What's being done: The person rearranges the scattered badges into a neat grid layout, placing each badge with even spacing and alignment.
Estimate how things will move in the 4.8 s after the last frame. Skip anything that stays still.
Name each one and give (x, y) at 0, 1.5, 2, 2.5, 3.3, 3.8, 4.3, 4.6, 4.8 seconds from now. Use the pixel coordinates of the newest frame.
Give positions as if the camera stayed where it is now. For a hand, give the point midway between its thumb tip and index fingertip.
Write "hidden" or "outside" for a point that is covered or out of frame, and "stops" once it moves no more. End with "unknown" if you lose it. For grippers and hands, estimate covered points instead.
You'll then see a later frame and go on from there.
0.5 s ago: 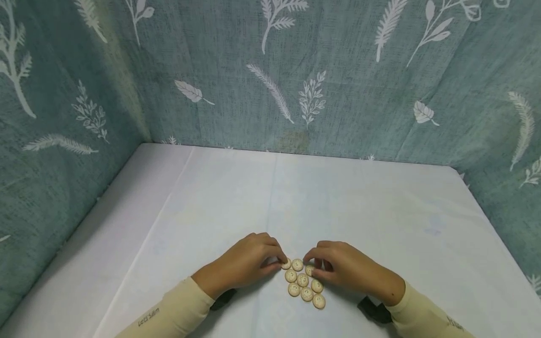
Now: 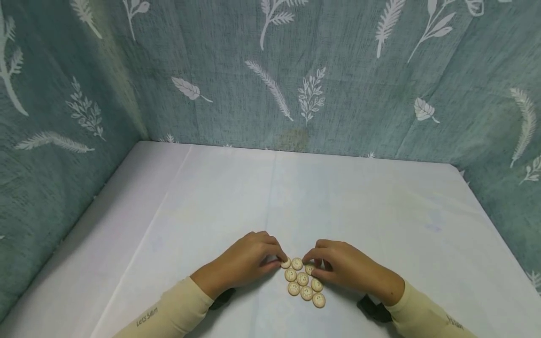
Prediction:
round cream button badge: (309, 269) (310, 270) (311, 269) (312, 267) (320, 254) (325, 247) (331, 241) (333, 239) (334, 238)
right hand: (300, 267) (303, 270) (303, 268) (304, 267) (312, 254) (318, 247) (323, 242) (326, 239) (327, 239)

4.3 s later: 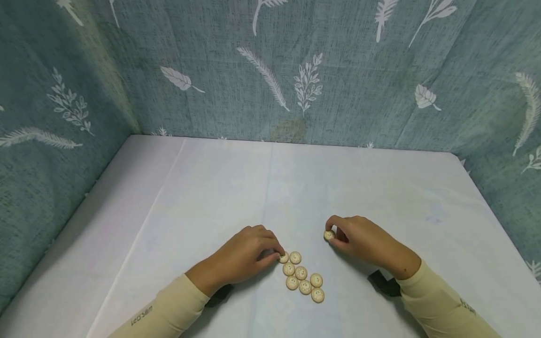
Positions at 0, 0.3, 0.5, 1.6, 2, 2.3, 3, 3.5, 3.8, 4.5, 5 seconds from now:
right hand: (321, 236) (324, 233) (325, 233) (324, 233) (324, 233) (323, 232) (317, 240) (311, 247) (309, 252) (306, 269) (307, 276)

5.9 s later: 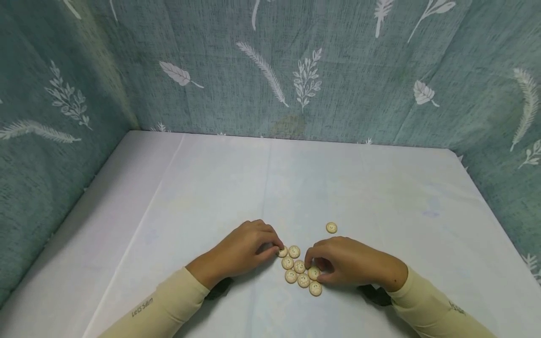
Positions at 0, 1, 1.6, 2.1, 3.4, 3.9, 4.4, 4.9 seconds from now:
round cream button badge: (314, 273) (313, 273) (312, 271) (312, 265) (325, 243) (332, 234) (339, 230) (343, 228)
right hand: (306, 272) (306, 273) (305, 269) (306, 266) (317, 244) (324, 235) (331, 231) (334, 229)

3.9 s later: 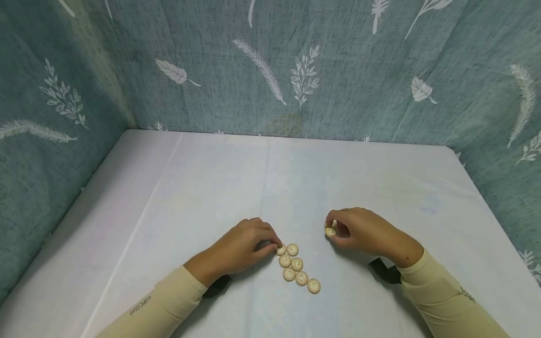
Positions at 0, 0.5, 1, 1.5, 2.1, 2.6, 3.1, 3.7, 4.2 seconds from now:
round cream button badge: (330, 232) (337, 228) (341, 226) (341, 225) (342, 225) (342, 226) (341, 226) hidden hidden
right hand: (323, 233) (329, 229) (332, 227) (333, 226) (333, 226) (333, 227) (331, 225) (326, 230) (317, 242)

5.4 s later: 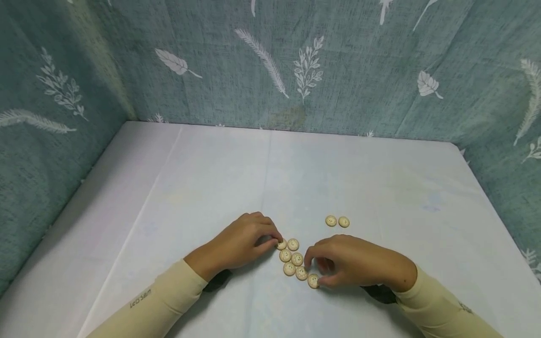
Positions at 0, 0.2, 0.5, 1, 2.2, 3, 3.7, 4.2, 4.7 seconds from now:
round cream button badge: (314, 281) (314, 281) (314, 281) (314, 282) (313, 280) (312, 281) (312, 279) (311, 276) (309, 268)

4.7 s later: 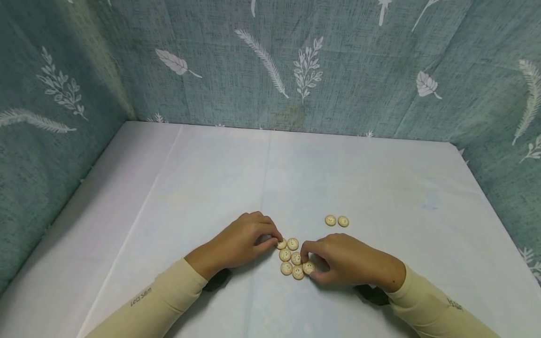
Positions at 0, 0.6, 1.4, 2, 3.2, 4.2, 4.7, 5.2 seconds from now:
round cream button badge: (309, 268) (314, 258) (319, 247) (325, 239) (340, 225) (350, 222) (354, 221) (357, 222)
right hand: (302, 266) (306, 256) (312, 247) (318, 239) (331, 226) (341, 222) (346, 222) (348, 222)

